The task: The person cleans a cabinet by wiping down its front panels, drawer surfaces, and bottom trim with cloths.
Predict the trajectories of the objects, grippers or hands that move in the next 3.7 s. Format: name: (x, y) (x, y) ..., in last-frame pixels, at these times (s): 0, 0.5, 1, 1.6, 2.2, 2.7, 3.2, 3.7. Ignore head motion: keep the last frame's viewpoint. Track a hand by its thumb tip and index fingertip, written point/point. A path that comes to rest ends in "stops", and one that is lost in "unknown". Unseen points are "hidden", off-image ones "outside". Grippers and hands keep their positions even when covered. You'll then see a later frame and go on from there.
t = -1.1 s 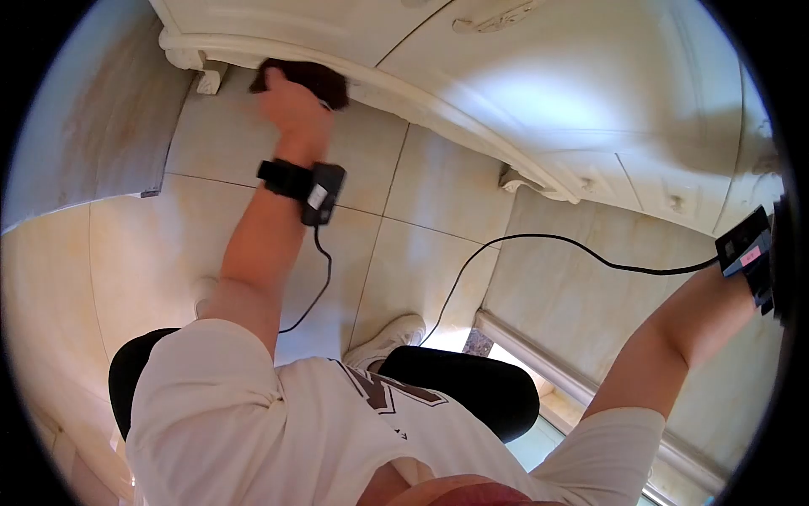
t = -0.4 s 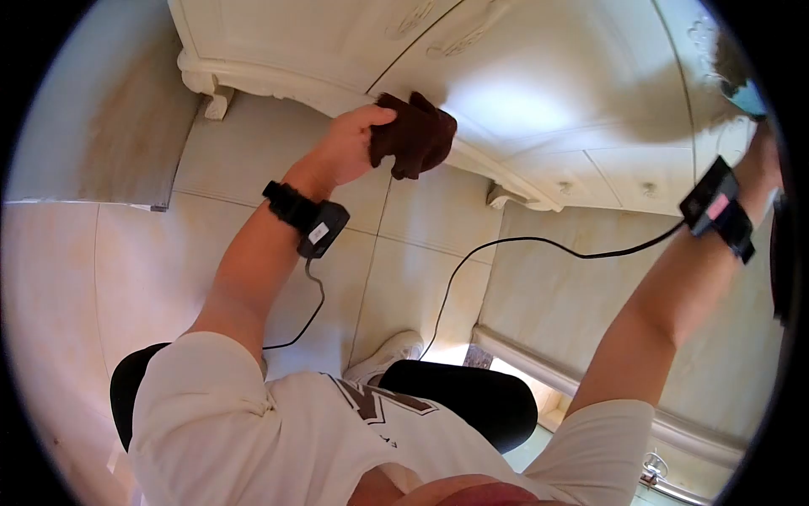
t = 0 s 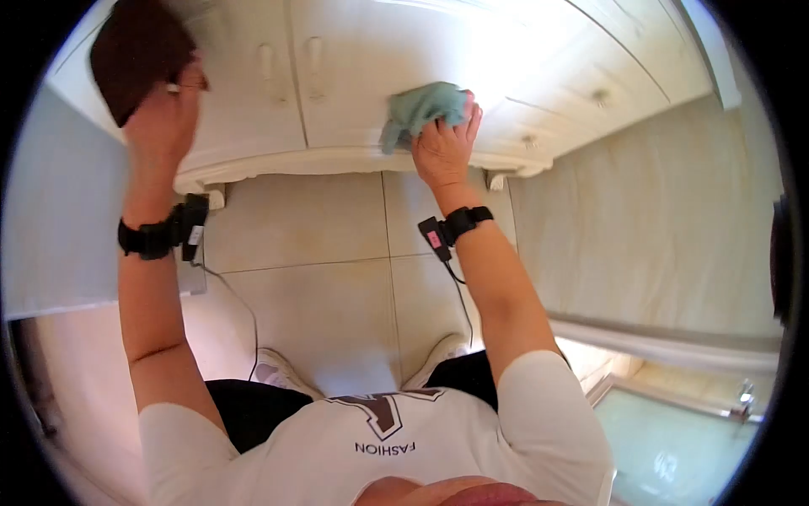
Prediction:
dark brown cloth: (139, 53) (132, 127) (129, 130) (130, 132) (141, 119) (170, 124) (154, 115) (146, 124)
light green cloth: (423, 111) (438, 141) (518, 151) (495, 157) (332, 169) (355, 162) (382, 172) (392, 169)
left hand: (193, 73)/(179, 68) (164, 124)/(158, 116) (170, 122)/(160, 114) (174, 123)/(166, 124) (188, 105)/(172, 92) (201, 110)/(178, 94) (202, 101)/(172, 84) (184, 105)/(172, 91)
right hand: (413, 125)/(438, 103) (422, 138)/(449, 138) (483, 158)/(504, 153) (476, 167)/(492, 163) (355, 155)/(369, 159) (375, 149)/(358, 145) (384, 176)/(392, 161) (397, 157)/(402, 153)

